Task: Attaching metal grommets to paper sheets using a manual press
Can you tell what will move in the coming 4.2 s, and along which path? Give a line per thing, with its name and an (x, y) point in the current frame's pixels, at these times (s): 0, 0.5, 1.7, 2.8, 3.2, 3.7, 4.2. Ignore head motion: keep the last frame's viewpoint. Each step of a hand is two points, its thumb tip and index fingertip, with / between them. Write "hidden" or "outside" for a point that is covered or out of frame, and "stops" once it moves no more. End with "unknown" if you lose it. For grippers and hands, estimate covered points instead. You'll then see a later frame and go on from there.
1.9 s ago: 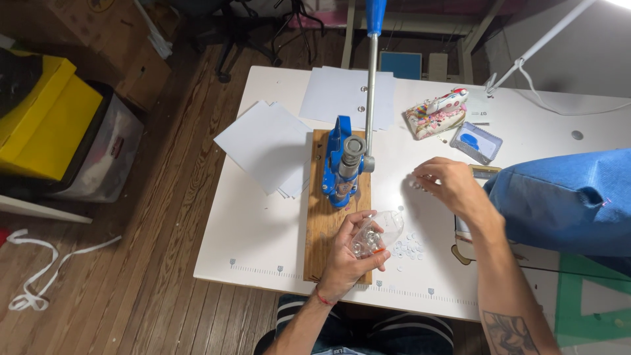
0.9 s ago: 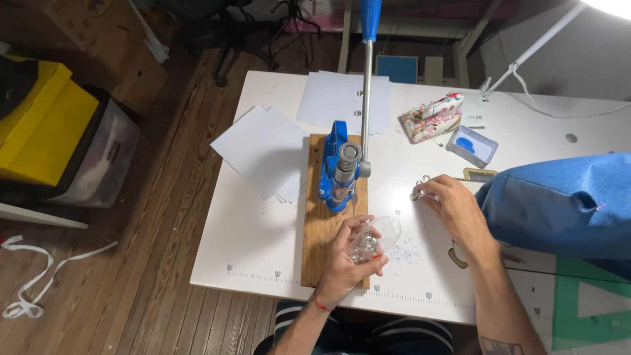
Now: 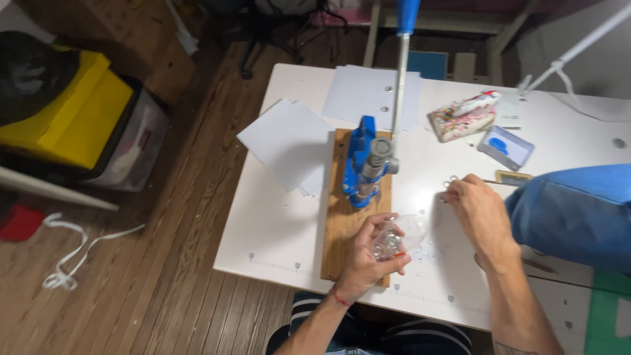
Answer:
small metal grommet ring: (443, 197) (444, 197) (429, 203) (444, 217) (479, 252) hidden hidden
right hand: (446, 195)/(451, 201) (444, 195)/(447, 194) (442, 203)/(438, 193) (441, 222)/(440, 211) (473, 219)/(472, 211) (468, 243)/(469, 245) (459, 203)/(455, 194)

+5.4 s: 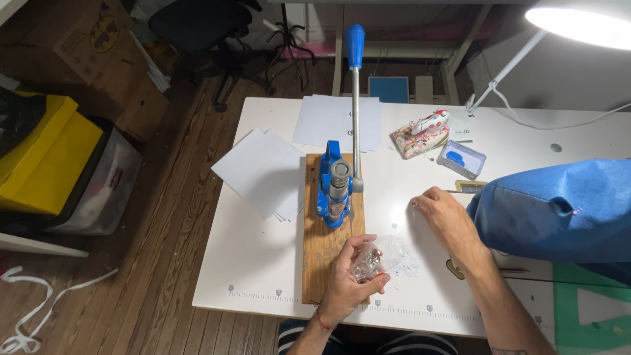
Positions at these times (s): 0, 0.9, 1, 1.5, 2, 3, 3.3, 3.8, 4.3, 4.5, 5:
clear plastic bag of grommets: (376, 258) (374, 260) (375, 260) (377, 260) (377, 265) (375, 260) (374, 258) (374, 257) (367, 260) (368, 256) (370, 245)
small metal grommet ring: (424, 197) (424, 197) (424, 197) (424, 197) (418, 198) (408, 200) (408, 200) (406, 207) hidden hidden hidden
small metal grommet ring: (412, 203) (411, 219) (411, 221) (410, 234) hidden hidden hidden hidden hidden hidden hidden
left hand: (389, 277)/(377, 240) (388, 278)/(375, 240) (388, 278)/(376, 240) (389, 279)/(376, 242) (389, 280)/(377, 242) (387, 280)/(373, 239) (387, 281)/(372, 239) (386, 279)/(372, 240) (386, 276)/(371, 239) (384, 275)/(367, 237) (373, 262)/(356, 226)
right hand: (417, 207)/(414, 207) (428, 228)/(430, 231) (429, 229)/(432, 232) (409, 246)/(413, 240) (415, 208)/(413, 202) (416, 215)/(412, 206) (411, 206)/(413, 203) (408, 211)/(410, 208) (385, 257)/(384, 252) (402, 237)/(399, 232) (394, 248)/(389, 236)

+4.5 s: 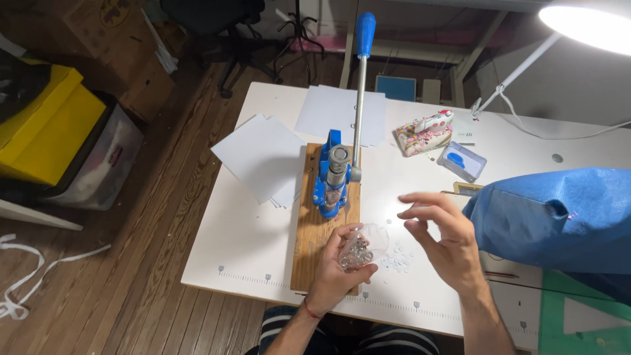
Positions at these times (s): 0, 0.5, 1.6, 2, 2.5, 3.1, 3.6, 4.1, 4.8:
clear plastic bag of grommets: (362, 247) (365, 235) (411, 153) (411, 153) (406, 146) (387, 127) (395, 141) (417, 186) (417, 186)
stack of plain white paper sheets: (260, 160) (260, 160) (260, 160) (270, 157) (273, 159) (271, 156) (273, 149) (272, 140) (198, 95)
left hand: (376, 265)/(363, 227) (367, 250)/(354, 215) (277, 205)/(263, 188) (253, 144)/(234, 128) (267, 165)/(234, 143) (260, 155)/(241, 131) (270, 159)/(255, 145) (271, 150)/(249, 144) (193, 115)/(157, 97)
right hand: (399, 228)/(395, 223) (389, 238)/(386, 225) (414, 239)/(420, 215) (434, 315)/(434, 309) (405, 153)/(409, 145) (358, 126)/(372, 96) (387, 137)/(377, 108) (375, 125)/(378, 103) (354, 114)/(363, 97)

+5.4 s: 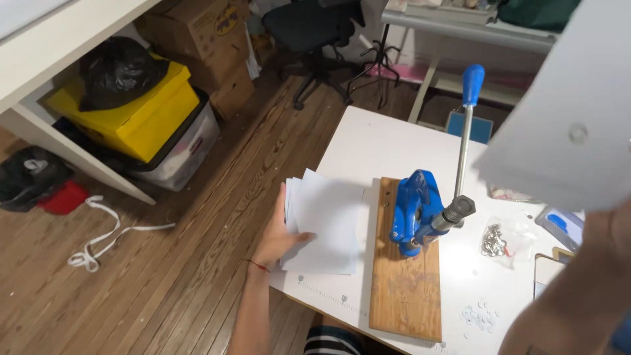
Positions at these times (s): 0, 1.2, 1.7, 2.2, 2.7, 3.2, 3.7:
stack of plain white paper sheets: (322, 224) (384, 150) stops
white paper sheets with two grommets: (572, 123) (332, 179) (360, 185) stops
left hand: (316, 230)/(280, 184) (305, 167)/(306, 139) (378, 119)/(372, 104) (376, 97)/(373, 98) (429, 320)/(438, 318) (478, 307)/(485, 289) (434, 345)/(421, 289)
right hand: (628, 140)/(611, 130) (409, 354)/(403, 341) unknown

